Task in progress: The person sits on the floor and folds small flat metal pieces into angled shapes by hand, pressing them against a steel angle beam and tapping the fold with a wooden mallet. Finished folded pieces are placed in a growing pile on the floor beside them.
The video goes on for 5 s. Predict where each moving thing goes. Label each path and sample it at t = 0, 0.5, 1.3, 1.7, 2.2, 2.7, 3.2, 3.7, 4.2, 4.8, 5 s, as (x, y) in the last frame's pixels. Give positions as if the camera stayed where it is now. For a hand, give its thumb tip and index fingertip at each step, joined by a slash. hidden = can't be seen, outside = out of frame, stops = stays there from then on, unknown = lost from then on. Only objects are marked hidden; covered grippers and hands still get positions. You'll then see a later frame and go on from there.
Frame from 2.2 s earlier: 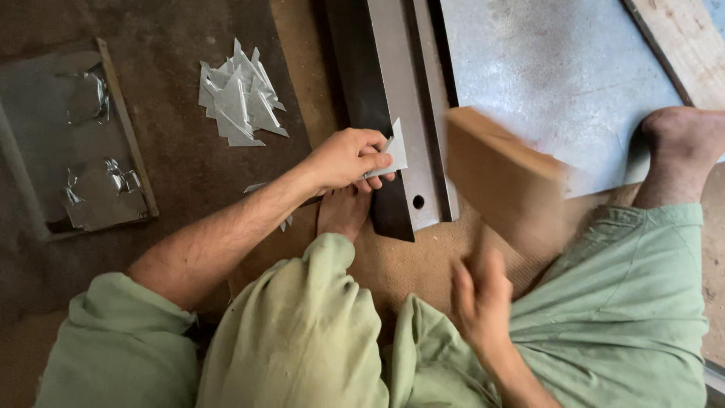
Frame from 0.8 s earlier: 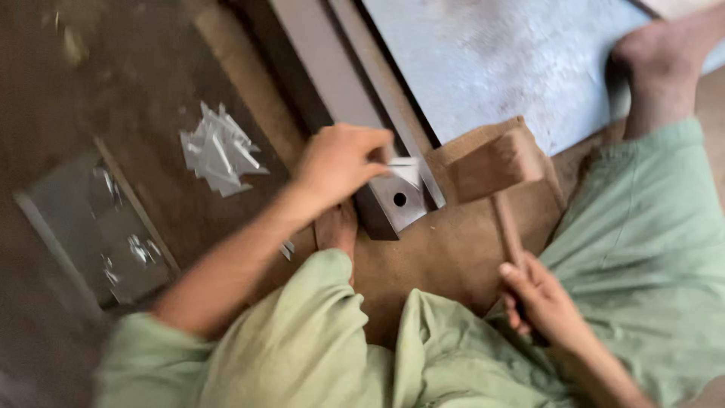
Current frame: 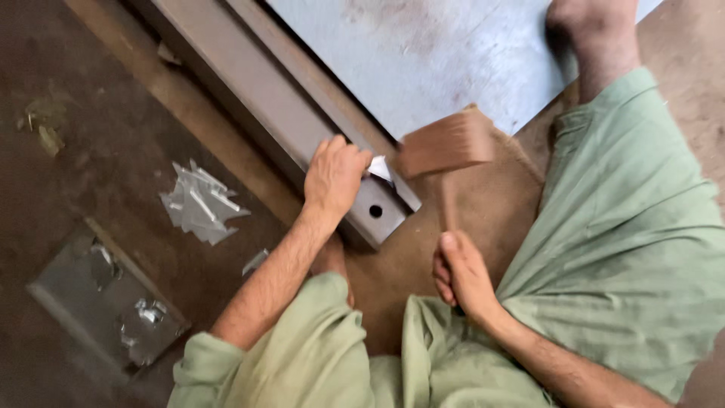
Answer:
wooden mallet: (445, 144) (421, 153) (391, 185) (396, 181) (401, 179) (438, 165) (464, 141) (411, 131) (387, 150) (405, 135) (432, 134)
small sheet-metal piece: (379, 169) (385, 179) (274, 235) (251, 276) stops
small sheet-metal piece: hidden hidden hidden (202, 219) (280, 196) (322, 187) (323, 188) (324, 184) (316, 186) (367, 165) (370, 161)
left hand: (361, 163)/(360, 168) (363, 168)/(364, 174) (262, 240)/(255, 233) (227, 222)/(192, 230) (274, 211)/(272, 204) (326, 193)/(317, 180) (326, 191)/(314, 178) (330, 193)/(301, 175) (320, 193)/(298, 179) (351, 165)/(357, 170) (349, 166)/(360, 170)
right hand: (448, 237)/(445, 253) (434, 250)/(434, 263) (427, 264)/(437, 277) (428, 261)/(437, 272) (436, 256)/(441, 264) (457, 271)/(458, 274) (438, 248)/(442, 262) (426, 239)/(438, 250) (426, 244)/(437, 254) (424, 226)/(429, 241) (422, 230)/(429, 245)

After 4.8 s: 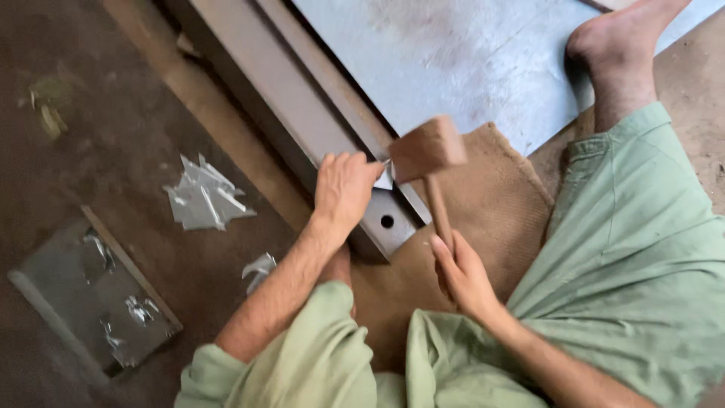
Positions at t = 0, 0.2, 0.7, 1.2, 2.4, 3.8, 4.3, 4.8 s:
wooden mallet: (426, 150) (452, 151) (447, 105) (394, 170) (465, 139) (433, 172) (471, 166) (412, 195)
small sheet-metal piece: (384, 176) (386, 171) (395, 214) (313, 200) (325, 198) (401, 185) (397, 186) (261, 270)
left hand: (368, 175)/(373, 180) (366, 175)/(376, 180) (404, 209)/(401, 196) (339, 193)/(346, 198) (341, 195)/(338, 201) (380, 175)/(381, 182) (380, 172)/(387, 175) (266, 269)/(259, 259)
right hand: (439, 241)/(441, 256) (436, 245)/(441, 260) (431, 240)/(446, 223) (415, 260)/(421, 255) (449, 246)/(451, 272) (451, 266)/(455, 278) (461, 258)/(462, 270) (439, 278)/(447, 288)

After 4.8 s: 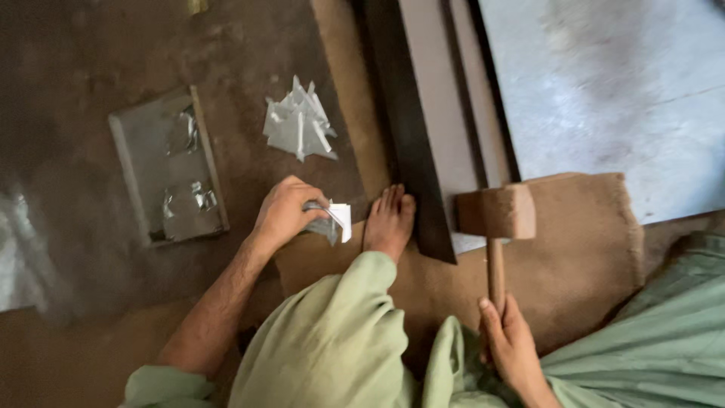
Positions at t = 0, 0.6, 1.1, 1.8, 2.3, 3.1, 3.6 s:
wooden mallet: (495, 212) (498, 214) (524, 207) (601, 237) (564, 178) (513, 175) (569, 213)
small sheet-metal piece: (338, 216) (325, 231) stops
small sheet-metal piece: hidden (290, 127) (430, 181) (430, 178) (435, 178) (427, 174) (464, 169)
left hand: (325, 216)/(323, 204) (303, 144)/(291, 129) (430, 187)/(428, 165) (433, 185)/(426, 158) (435, 182)/(419, 153) (432, 183)/(417, 149) (431, 163)/(427, 154)
right hand: (483, 304)/(485, 316) (485, 301)/(489, 312) (512, 315)/(511, 325) (513, 304)/(513, 307) (526, 281)/(513, 297) (512, 274)/(500, 293) (546, 318)/(534, 337)

